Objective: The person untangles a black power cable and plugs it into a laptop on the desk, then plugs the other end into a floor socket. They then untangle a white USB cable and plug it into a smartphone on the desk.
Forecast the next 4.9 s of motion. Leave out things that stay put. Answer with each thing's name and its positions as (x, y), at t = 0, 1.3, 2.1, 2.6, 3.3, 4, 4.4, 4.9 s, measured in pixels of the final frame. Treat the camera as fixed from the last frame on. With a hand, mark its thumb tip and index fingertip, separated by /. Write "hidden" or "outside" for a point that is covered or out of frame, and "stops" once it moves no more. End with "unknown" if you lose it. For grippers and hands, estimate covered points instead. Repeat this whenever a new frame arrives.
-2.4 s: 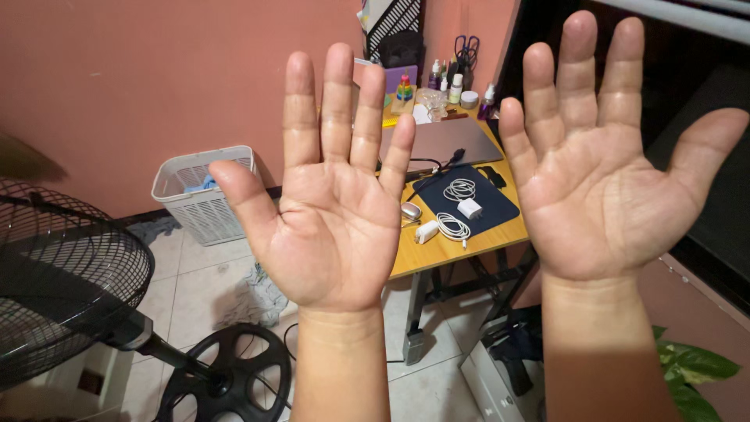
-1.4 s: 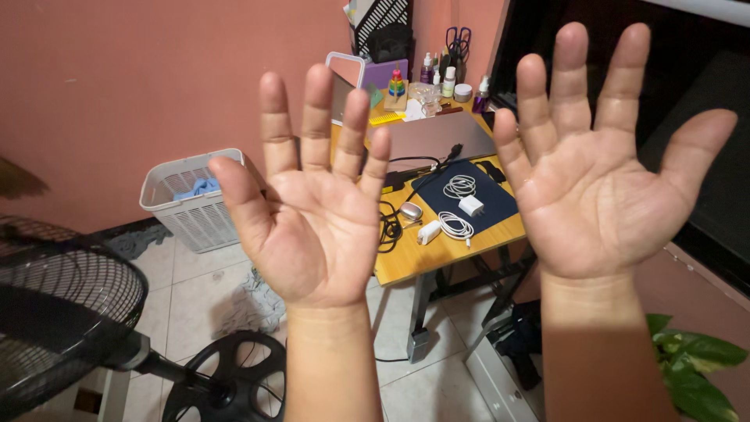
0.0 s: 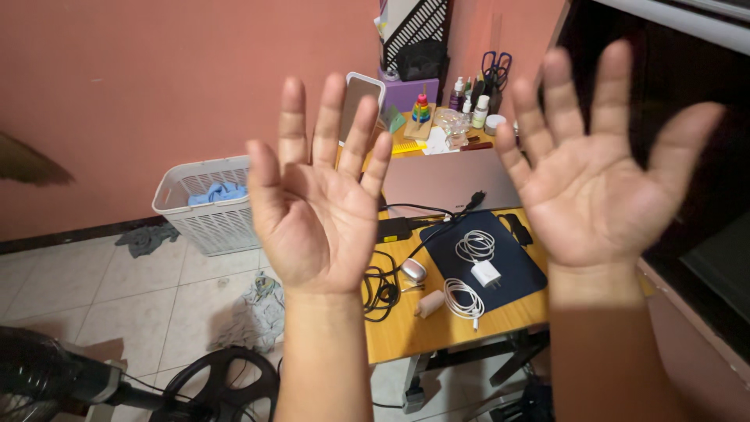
black power cable with adapter brick: (395, 230) (401, 227) (401, 220) (390, 212) (377, 233) (379, 228) (379, 205) (377, 207)
left hand: (252, 148)/(297, 92) (357, 173)/(376, 163) (407, 188)/(398, 174) (383, 147)/(390, 137) (381, 174)/(374, 162) (361, 164)/(360, 164) (412, 44)/(409, 46) (416, 97)/(414, 88)
right hand: (703, 124)/(617, 60) (445, 217)/(448, 209) (451, 171)/(443, 163) (411, 230)/(407, 200) (380, 209)/(377, 205) (410, 222)/(401, 223) (400, 253)/(384, 245) (419, 242)/(410, 247)

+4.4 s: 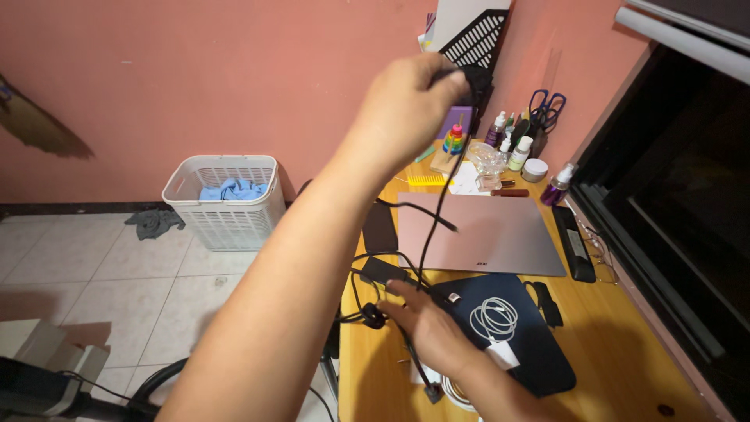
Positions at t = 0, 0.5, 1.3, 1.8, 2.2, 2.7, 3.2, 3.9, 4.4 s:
black power cable with adapter brick: (384, 274) (382, 278) (386, 280) (389, 290) (406, 294) (470, 303) (451, 316) (452, 320) (460, 330)
left hand: (463, 76)/(458, 77) (458, 147)/(456, 132) (430, 112)/(424, 100) (456, 150)/(458, 144) outside (210, 96)/(234, 115) (452, 306)/(450, 245) (471, 156)/(462, 167) (503, 62)/(491, 91)
right hand: (403, 320)/(386, 305) (429, 309)/(418, 311) (410, 325)/(426, 328) (413, 273)/(396, 263) (602, 86)/(605, 71) (632, 45)/(629, 34) (578, 26)/(571, 26) (485, 215)/(481, 206) (439, 262)/(435, 259)

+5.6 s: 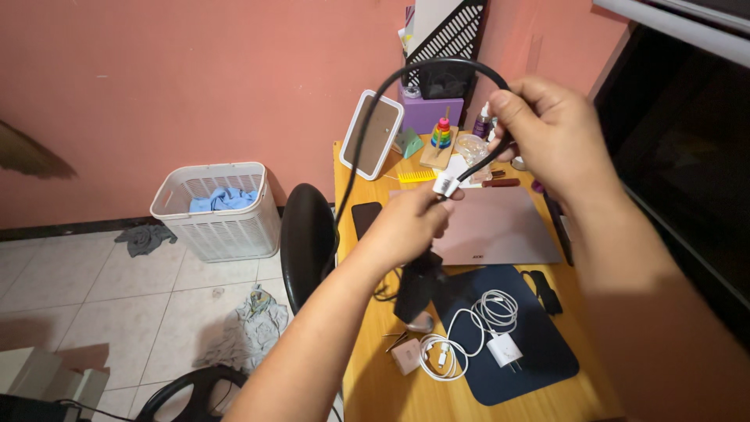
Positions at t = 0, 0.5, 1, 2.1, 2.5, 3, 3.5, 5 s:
black power cable with adapter brick: (417, 288) (424, 282) (425, 280) (393, 220) (319, 208) (259, 206) (397, 169) (277, 182)
left hand: (451, 206)/(458, 199) (421, 191)/(431, 187) (408, 184)/(413, 179) (331, 108)/(338, 94) (228, 104)/(231, 86) (103, 100)/(126, 79) (254, 43)/(277, 15) outside/(194, 15)
right hand: (498, 99)/(490, 109) (447, 208)/(446, 202) (431, 249)/(432, 240) (463, 285)/(458, 279) (649, 172)/(641, 181) (636, 212)/(646, 196) (423, 246)/(409, 220) (597, 110)/(601, 110)

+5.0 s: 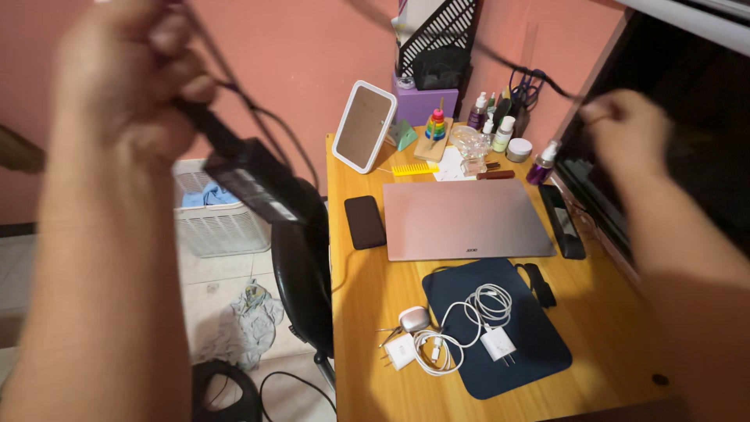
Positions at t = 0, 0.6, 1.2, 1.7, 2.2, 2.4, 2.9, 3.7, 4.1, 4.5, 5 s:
black power cable with adapter brick: (260, 183) (371, 248) (408, 265) (431, 295) (441, 292) (478, 302) (366, 296) (373, 295) (385, 316) (360, 312) (428, 211)
left hand: outside/(158, 6) (403, 130)/(414, 149) (438, 169)/(446, 170) (423, 179)/(439, 178) (409, 187)/(425, 178) (355, 208)/(374, 199) (399, 261)/(391, 252) (410, 261)/(384, 264) (462, 236)/(440, 196) (408, 169)/(416, 182) (446, 244)/(408, 162)
right hand: (593, 102)/(597, 102) (579, 27)/(588, 28) (502, 254)/(479, 221) (487, 234)/(467, 246) (439, 248)/(432, 241) (440, 252)/(432, 250) (417, 265)/(417, 261) (479, 208)/(476, 208) (487, 219)/(485, 206) (517, 211)/(516, 211) (517, 207)/(511, 189)

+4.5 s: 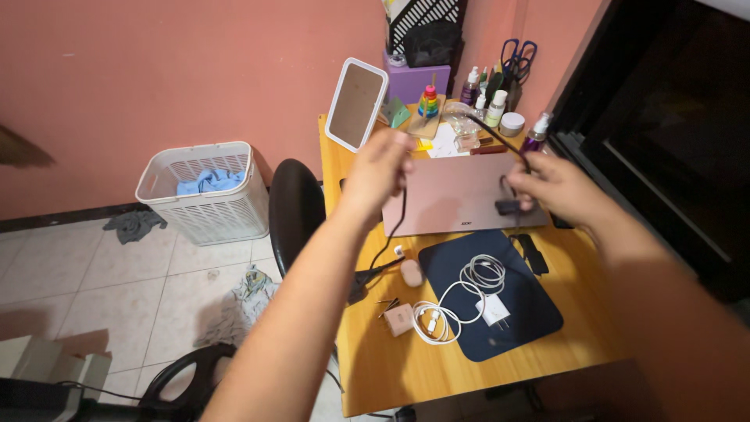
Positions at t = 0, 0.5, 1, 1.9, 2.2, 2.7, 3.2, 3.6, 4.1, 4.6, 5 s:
black power cable with adapter brick: (359, 284) (423, 181) (367, 283) (349, 286) (336, 291) (350, 284) (345, 286) (341, 293) (371, 267) (330, 248) (333, 247)
left hand: (403, 140)/(412, 154) (442, 214)/(403, 132) (430, 162)/(439, 158) (388, 156)/(394, 161) (297, 151)/(304, 165) (423, 180)/(442, 203) (407, 186)/(420, 183) (378, 204)/(376, 209) (385, 211)/(382, 212) (387, 210)/(381, 213) (379, 210)/(379, 214)
right hand: (512, 181)/(511, 182) (511, 173)/(505, 156) (500, 168)/(497, 155) (470, 198)/(470, 195) (514, 188)/(509, 186) (417, 233)/(410, 219) (402, 257)/(398, 237) (477, 223)/(479, 212) (519, 221)/(536, 211) (524, 213)/(534, 213) (532, 213)/(533, 228)

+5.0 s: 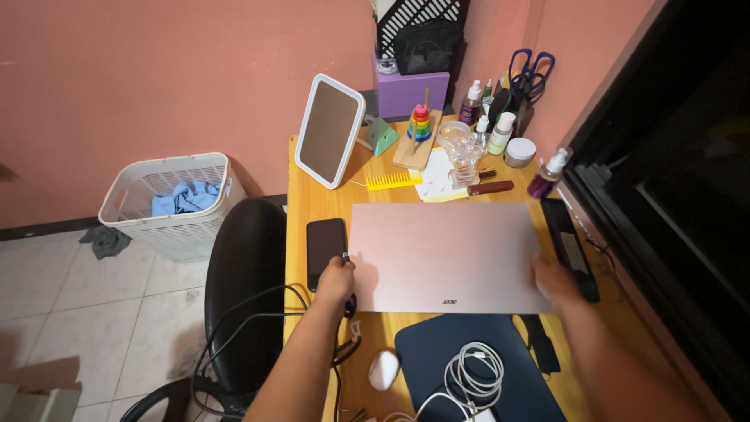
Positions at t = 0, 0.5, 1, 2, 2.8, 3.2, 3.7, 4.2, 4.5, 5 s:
black power cable with adapter brick: (293, 314) (293, 314) (291, 318) (287, 318) (287, 315) (272, 317) stops
silver Acer laptop: (448, 256) (454, 277) (457, 287) (457, 288) (469, 300) stops
left hand: (350, 264)/(351, 266) (355, 288)/(361, 289) (355, 301)/(360, 301) (358, 303)/(370, 305) (359, 279)/(367, 289) (366, 264)/(368, 278) (374, 269)/(381, 275) (376, 272)/(383, 278) (378, 273)/(382, 276) (382, 272)/(380, 281)
right hand: (537, 256)/(538, 271) (559, 267)/(554, 284) (559, 275)/(559, 287) (374, 237)/(377, 233) (378, 246)/(387, 250) (384, 239)/(389, 246) (390, 237)/(395, 243) stops

